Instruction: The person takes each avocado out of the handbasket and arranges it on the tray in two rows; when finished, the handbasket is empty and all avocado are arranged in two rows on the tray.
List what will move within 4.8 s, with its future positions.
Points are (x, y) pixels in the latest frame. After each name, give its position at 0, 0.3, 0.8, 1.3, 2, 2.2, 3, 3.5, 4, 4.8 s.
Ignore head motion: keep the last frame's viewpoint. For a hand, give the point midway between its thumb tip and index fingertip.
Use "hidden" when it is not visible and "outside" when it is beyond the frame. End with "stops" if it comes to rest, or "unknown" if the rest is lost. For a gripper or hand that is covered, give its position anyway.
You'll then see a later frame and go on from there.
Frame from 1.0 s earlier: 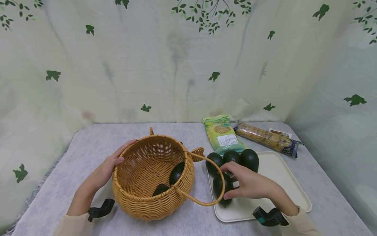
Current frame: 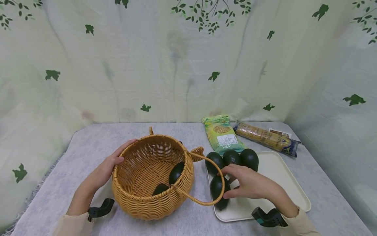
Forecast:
dark green avocado: (176, 173) (176, 173) (176, 173) (176, 173) (176, 173) (176, 173) (176, 173) (176, 173) (176, 173) (170, 178)
right hand: (215, 185) (216, 184) (221, 168) (210, 153) (179, 146) (171, 148) (143, 158) (139, 163) (140, 167) (139, 170)

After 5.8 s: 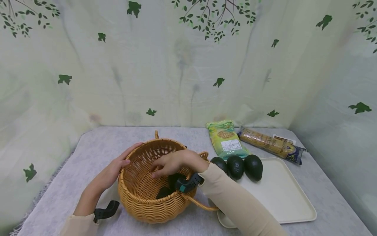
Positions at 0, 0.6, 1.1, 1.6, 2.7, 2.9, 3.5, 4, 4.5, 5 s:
dark green avocado: (175, 180) (174, 180) (170, 181) (170, 179) (161, 169) (160, 170) (162, 172) (164, 171) (165, 172) (159, 169)
right hand: (145, 174) (147, 172) (144, 169) (143, 167) (149, 168) (149, 168) (151, 169) (153, 172) (154, 173) (148, 169)

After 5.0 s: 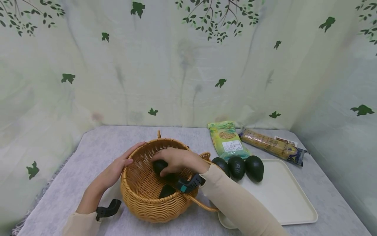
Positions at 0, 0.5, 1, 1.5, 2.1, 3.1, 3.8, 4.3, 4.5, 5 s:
dark green avocado: (161, 168) (160, 165) (162, 162) (169, 164) (176, 163) (192, 163) (214, 165) (232, 172) (237, 175) (243, 181)
right hand: (150, 168) (146, 163) (149, 158) (158, 158) (167, 158) (184, 158) (207, 159) (223, 166) (228, 171) (235, 176)

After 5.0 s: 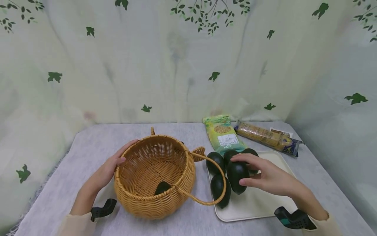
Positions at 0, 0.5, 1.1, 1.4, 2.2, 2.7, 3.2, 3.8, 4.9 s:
dark green avocado: (238, 176) (241, 182) (241, 189) (240, 190) (240, 188) (240, 188) (239, 192) stops
right hand: (230, 171) (233, 178) (231, 186) (231, 186) (233, 183) (233, 182) (230, 169) (209, 158) (165, 156)

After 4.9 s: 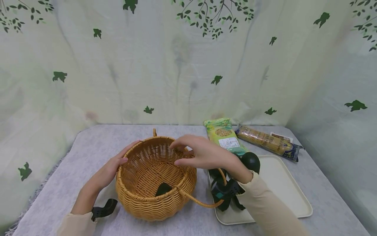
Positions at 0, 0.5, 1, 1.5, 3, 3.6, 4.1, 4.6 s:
dark green avocado: (164, 189) (164, 189) (164, 189) (164, 189) (164, 189) (161, 188) (161, 189) (157, 183)
right hand: (167, 156) (154, 161) (146, 168) (142, 175) (149, 186) (151, 192) (148, 184) (146, 177)

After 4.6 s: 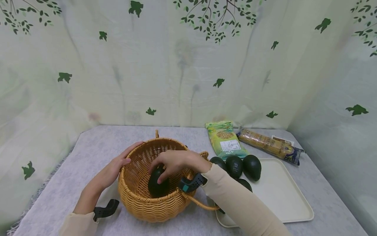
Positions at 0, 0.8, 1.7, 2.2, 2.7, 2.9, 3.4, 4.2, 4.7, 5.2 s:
dark green avocado: (158, 184) (162, 184) (156, 171) (157, 167) (161, 162) (162, 160) (164, 157) (181, 155) (197, 156) (214, 160)
right hand: (148, 177) (151, 182) (146, 171) (149, 165) (153, 158) (154, 156) (157, 153) (174, 149) (190, 146) (211, 152)

